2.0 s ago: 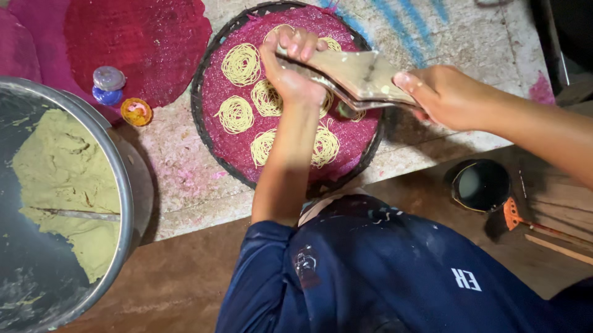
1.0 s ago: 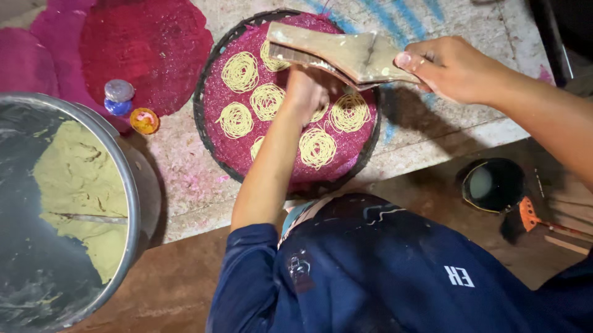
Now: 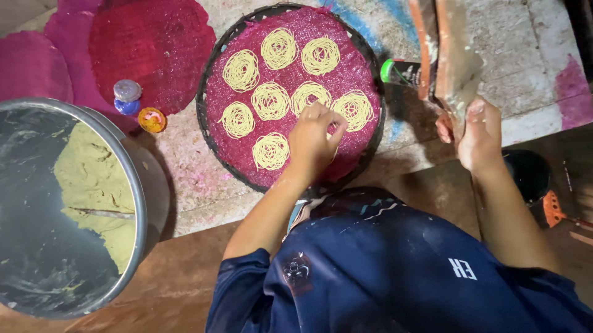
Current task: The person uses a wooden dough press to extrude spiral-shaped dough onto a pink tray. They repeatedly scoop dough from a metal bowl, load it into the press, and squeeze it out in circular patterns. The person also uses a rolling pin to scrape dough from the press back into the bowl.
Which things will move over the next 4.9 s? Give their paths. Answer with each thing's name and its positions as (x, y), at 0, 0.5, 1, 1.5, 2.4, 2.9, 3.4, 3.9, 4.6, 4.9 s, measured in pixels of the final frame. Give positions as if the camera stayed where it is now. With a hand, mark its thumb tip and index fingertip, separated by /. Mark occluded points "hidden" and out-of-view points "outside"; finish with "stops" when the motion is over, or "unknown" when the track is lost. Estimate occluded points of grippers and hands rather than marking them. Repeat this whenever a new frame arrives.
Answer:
wooden dough press: (448, 60) (467, 52) (435, 86) (462, 98) (462, 98) (462, 98) (462, 98) (462, 98) (443, 48) (325, 199)
round dark pink mesh mat with nine dough spirals: (292, 97) (292, 97) (292, 97) (292, 97) (306, 115) (318, 126) (389, 13) outside outside outside
left hand: (342, 127)/(340, 126) (299, 120)/(308, 108) (220, 169)/(215, 165) (243, 162)/(231, 158) (253, 172)/(240, 174) (257, 172)/(250, 171) outside outside (301, 134)/(286, 112) (333, 202)/(325, 184)
right hand: (482, 103)/(445, 101) (469, 101)/(476, 102) (437, 104)/(450, 90) (371, 73)/(375, 62) (373, 65)/(372, 52) (368, 71)/(370, 66) outside outside (467, 100)/(460, 69) (373, 202)/(335, 163)

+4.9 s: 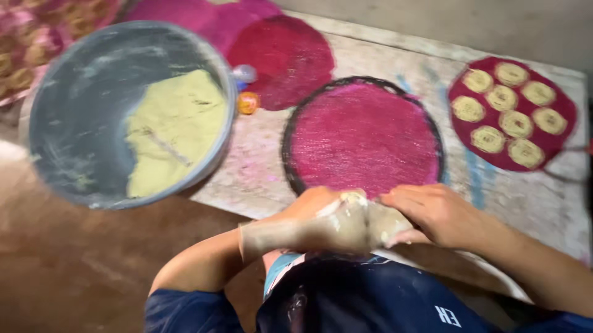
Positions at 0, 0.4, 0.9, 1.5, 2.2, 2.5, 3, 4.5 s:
wooden dough press: (352, 225) (206, 247) (96, 153) (58, 140) (47, 151) (74, 142) (18, 103) (81, 129)
thin flat dough scraper stick: (167, 147) (167, 147) (171, 151) (176, 155) (151, 81) (66, 74) (99, 108) (79, 105)
left hand: (361, 228)/(357, 215) (197, 249)/(204, 230) (72, 189)/(99, 179) (56, 170)/(64, 159) (29, 186)/(39, 162) (58, 175)/(69, 158) (35, 133)/(43, 122) (92, 143)/(67, 105)
right hand: (390, 246)/(380, 203) (239, 236)/(237, 223) (116, 94)/(98, 96) (155, 149)/(157, 136) (157, 86)/(150, 83) (113, 76)/(61, 64) (123, 116)/(94, 99) (65, 133)/(56, 122)

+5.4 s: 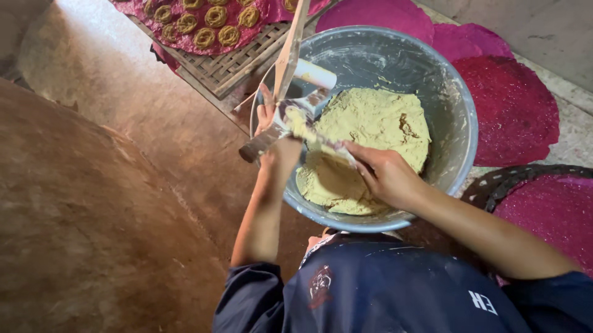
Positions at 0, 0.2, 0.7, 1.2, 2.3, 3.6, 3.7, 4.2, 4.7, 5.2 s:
wooden dough press: (292, 106) (303, 117) (305, 128) (246, 103) (578, 213) outside outside outside outside outside
thin flat dough scraper stick: (334, 146) (358, 141) (391, 130) (372, 148) (358, 139) stops
left hand: (299, 122)/(290, 99) (308, 126)/(279, 89) (315, 142)/(308, 110) (288, 127)/(276, 98) (572, 251)/(591, 234) (530, 124)/(548, 139) (537, 125)/(557, 141) (550, 121)/(569, 134) (522, 190)/(530, 182) (525, 213)/(534, 209)
right hand: (351, 161)/(338, 139) (385, 149)/(373, 143) (404, 139)/(390, 128) (397, 159)/(375, 130) outside outside outside outside outside outside

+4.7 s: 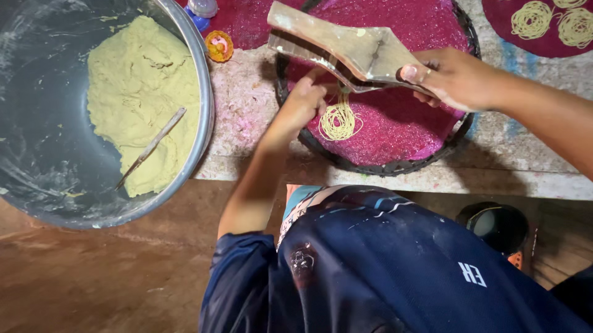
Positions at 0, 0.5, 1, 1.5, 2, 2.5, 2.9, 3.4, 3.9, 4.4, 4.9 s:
wooden dough press: (361, 54) (395, 62) (473, 80) (501, 98) (498, 93) (356, 86) (331, 69) (341, 54) (341, 39) (333, 25) (440, 40)
left hand: (324, 86)/(329, 68) (320, 127)/(325, 117) (346, 118)/(355, 110) (362, 127)/(359, 119) (335, 108)/(334, 111) (239, 30)/(281, 28) (236, 29)/(261, 40) (235, 20)/(259, 31) (241, 4)/(265, 13) (308, 59)/(309, 51) (304, 113)/(312, 85)
right hand: (405, 73)/(415, 91) (450, 105)/(412, 111) (516, 143)/(456, 127) (538, 148)/(458, 134) (535, 148)/(459, 130) (404, 90)/(406, 130) (369, 72)/(391, 102) (386, 54)/(408, 83) (388, 42)/(410, 61) (375, 38)/(378, 44) (478, 84)/(436, 91)

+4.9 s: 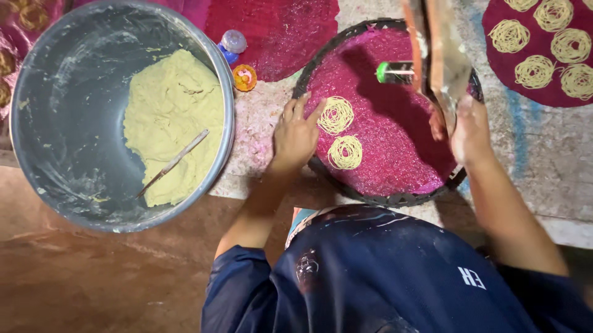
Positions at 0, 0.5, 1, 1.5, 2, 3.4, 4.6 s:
wooden dough press: (437, 65) (350, 152) outside (145, 217) (40, 212) (1, 229) (65, 218)
thin flat dough scraper stick: (174, 162) (174, 162) (174, 162) (174, 162) (174, 162) (170, 166) (121, 165)
left hand: (314, 126)/(322, 101) (364, 170)/(379, 126) (255, 286)/(263, 258) (118, 262)/(140, 252) (81, 225)/(50, 212) (33, 223)/outside (90, 222)/(43, 199)
right hand: (472, 103)/(437, 111) (407, 194)/(424, 141) (310, 313)/(322, 292) (189, 140)/(165, 155) (49, 232)/outside (164, 175)/(164, 166) (120, 165)/(124, 154)

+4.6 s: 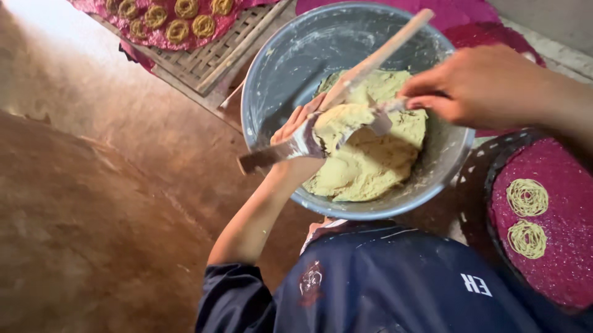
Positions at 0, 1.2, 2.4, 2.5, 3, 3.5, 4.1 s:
wooden dough press: (324, 125) (321, 127) (287, 89) (295, 88) (334, 109) (528, 245) outside
thin flat dough scraper stick: (385, 111) (397, 137) (358, 110) (346, 115) (336, 121) (327, 127) (327, 127)
left hand: (334, 138)/(328, 102) (329, 148)/(333, 122) (308, 104)/(295, 78) (310, 109)/(297, 79) (335, 153)/(342, 137) (522, 253)/(521, 239) (574, 244)/outside
right hand: (418, 110)/(409, 105) (352, 149)/(349, 137) (359, 127)/(349, 102) (353, 126)/(342, 103) (409, 141)/(398, 88) outside outside

